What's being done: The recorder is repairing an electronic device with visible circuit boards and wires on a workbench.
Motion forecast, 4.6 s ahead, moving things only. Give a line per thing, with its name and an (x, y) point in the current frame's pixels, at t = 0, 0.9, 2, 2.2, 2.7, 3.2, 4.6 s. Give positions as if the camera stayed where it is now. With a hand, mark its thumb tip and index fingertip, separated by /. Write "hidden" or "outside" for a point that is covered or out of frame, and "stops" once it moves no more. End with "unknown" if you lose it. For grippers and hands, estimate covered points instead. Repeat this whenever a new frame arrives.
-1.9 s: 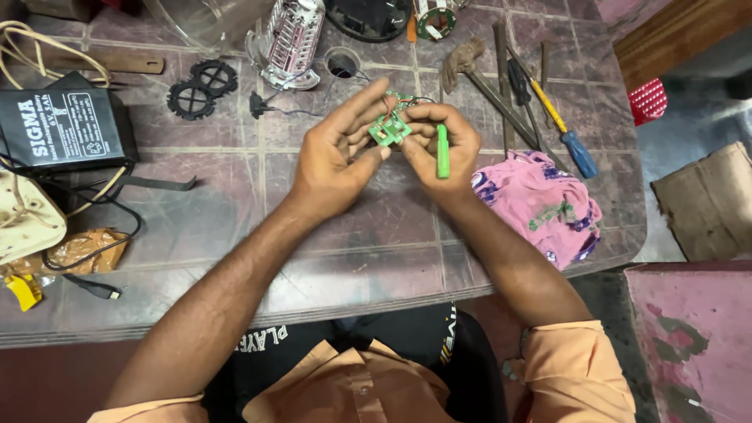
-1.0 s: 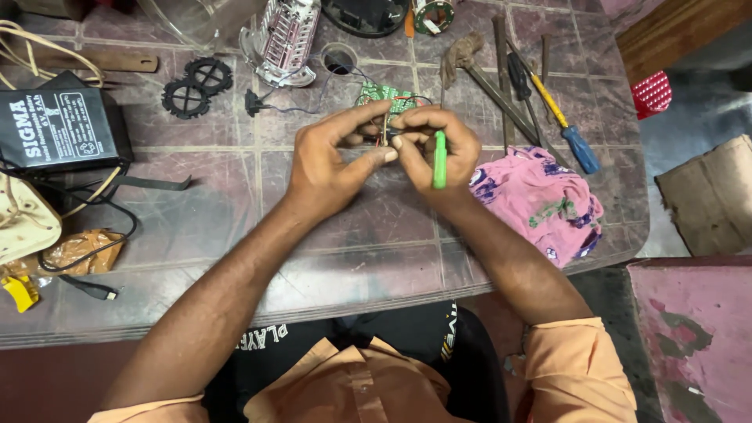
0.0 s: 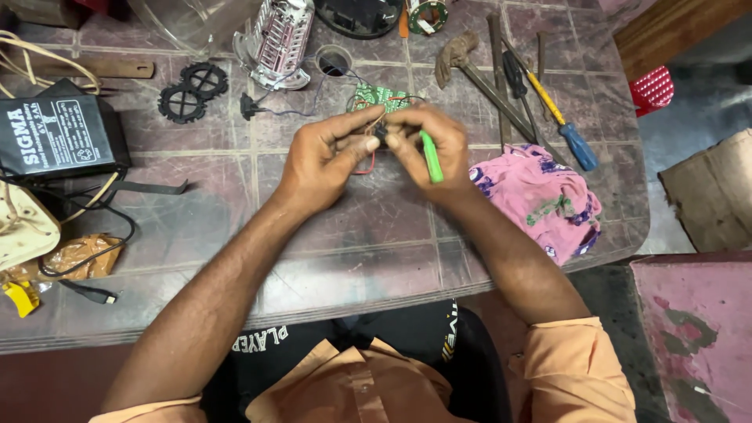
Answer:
small circuit board: (376, 127) (327, 104) (255, 120) (242, 124) (242, 124) (242, 124) hidden
large green and brown circuit board with wires: (380, 100) (380, 100) (380, 100) (380, 100) (380, 100) (364, 106) (371, 134)
green-handled screwdriver: (428, 143) (460, 121) (435, 135) (450, 122) (465, 105) (393, 139) (443, 139)
left hand: (375, 147)/(380, 108) (321, 98)/(336, 72) (288, 102)/(286, 85) (357, 145)/(349, 118) (324, 135)/(327, 121) (323, 140)/(324, 125) (365, 142)/(357, 115)
right hand: (390, 137)/(390, 119) (427, 107)/(425, 91) (410, 158)/(419, 138) (431, 134)/(432, 125) (451, 111)/(444, 97) (389, 132)/(374, 110) (409, 126)/(407, 117)

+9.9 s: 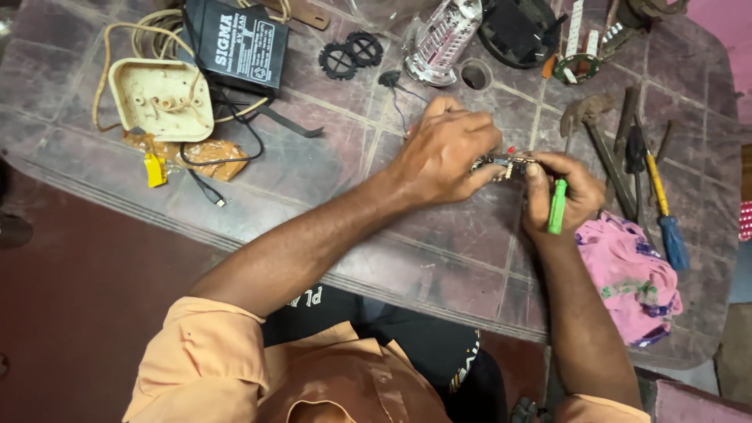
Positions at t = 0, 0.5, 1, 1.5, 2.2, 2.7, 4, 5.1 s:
large green and brown circuit board with wires: (503, 163) (506, 166) (504, 167) (504, 169) (506, 165) (500, 162) (495, 162) (511, 191)
green-handled screwdriver: (559, 192) (561, 195) (560, 197) (560, 193) (561, 191) (556, 190) (556, 185) (587, 191)
right hand: (534, 162)/(537, 155) (537, 165)/(539, 159) (536, 168)/(536, 162) (535, 164)/(535, 158) (536, 161)/(536, 156) (529, 162)/(531, 156) (534, 161)/(537, 153) (571, 174)/(558, 155)

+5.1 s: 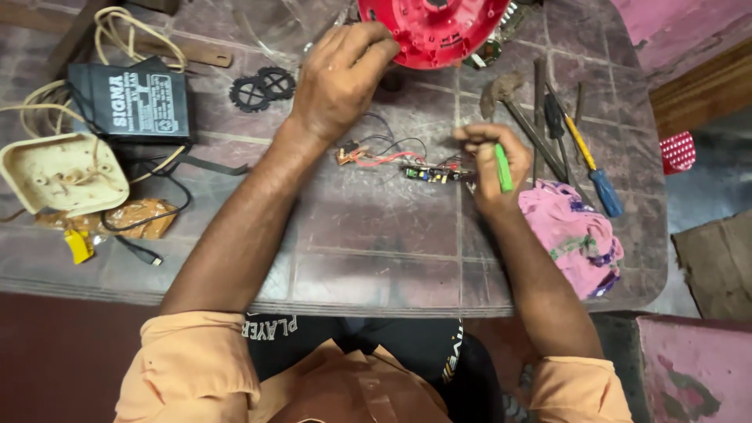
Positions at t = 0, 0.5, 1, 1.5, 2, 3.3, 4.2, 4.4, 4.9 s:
small circuit board: (347, 154) (347, 154) (347, 154) (347, 154) hidden hidden hidden (391, 216) (411, 183)
large green and brown circuit board with wires: (435, 174) (426, 205) (426, 205) (426, 205) (426, 205) (419, 198) (471, 173) (481, 164) (502, 145)
green-handled screwdriver: (501, 156) (560, 137) (524, 129) (507, 149) (513, 146) (467, 155) stops
red lantern housing with black handle: (432, 14) (506, 100) (500, 92) (467, 95) (466, 104) (410, 94) (410, 116) (402, 110) (402, 110)
left hand: (387, 61)/(390, 46) (422, 114)/(430, 98) (445, 93)/(444, 74) (449, 109)/(458, 98) (453, 110)/(467, 101) (392, 69)/(390, 74) (449, 129)/(429, 93) (451, 139)/(440, 88) (465, 140)/(459, 122)
right hand: (484, 144)/(472, 129) (610, 103)/(516, 85) (509, 125)/(508, 107) (462, 150)/(502, 108) (470, 148)/(507, 108) (436, 239)/(423, 196) (495, 150)/(484, 157) (510, 136)/(493, 142) (539, 129)/(504, 117)

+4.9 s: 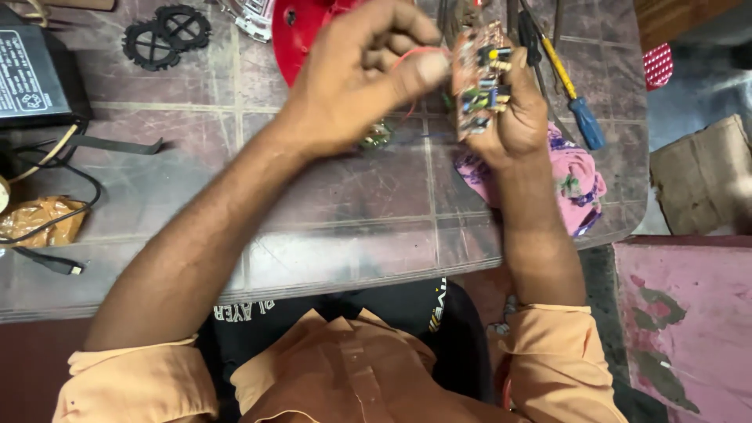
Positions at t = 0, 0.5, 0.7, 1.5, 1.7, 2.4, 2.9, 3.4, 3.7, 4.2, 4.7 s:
small circuit board: (376, 134) (346, 122) (334, 117) (285, 97) hidden hidden hidden hidden hidden hidden hidden
large green and brown circuit board with wires: (479, 80) (480, 74) (443, 47) (362, 10) (363, 5) (405, 40) (410, 72) (408, 46) (388, 61) (408, 88) (401, 95)
red lantern housing with black handle: (329, 35) (329, 35) (329, 35) (329, 35) (329, 35) (392, 60) (377, 62) (382, 68) (382, 69) (372, 68) (356, 76)
small black wired socket: hidden hidden (361, 202) (254, 122) (253, 122) (250, 124) (250, 124) hidden hidden hidden hidden
left hand: (433, 79)/(424, 54) (477, 151)/(457, 23) (447, 115)/outside (370, 58)/(341, 27) (379, 43)/(363, 7) (420, 82)/(370, 3) (417, 106)/(382, 36) (407, 100)/(396, 19) (383, 35)/(393, 2) (418, 80)/(400, 34) (412, 119)/(396, 55)
right hand: (524, 54)/(480, 42) (533, 91)/(462, 86) (555, 92)/(457, 74) (460, 109)/(456, 51) (407, 118)/(445, 37) (428, 104)/(471, 25) (430, 112)/(458, 47) (431, 112)/(464, 51) (432, 112)/(466, 49) (423, 119)/(456, 49) (433, 123)/(458, 61)

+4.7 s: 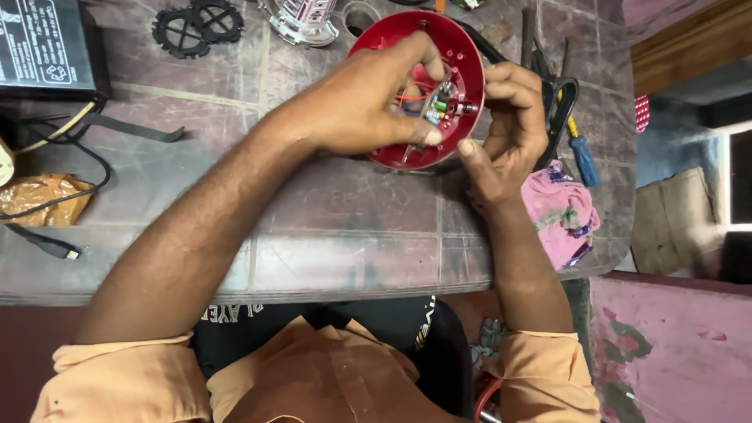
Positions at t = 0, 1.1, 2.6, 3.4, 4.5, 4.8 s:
large green and brown circuit board with wires: (432, 112) (432, 111) (431, 115) (440, 102) (454, 100) (455, 105)
red lantern housing with black handle: (414, 90) (407, 93) (403, 94) stops
left hand: (440, 135)/(432, 72) (438, 135)/(430, 89) (443, 115)/(430, 86) (450, 93)/(439, 69) (469, 101)/(450, 74) (469, 107)/(448, 75)

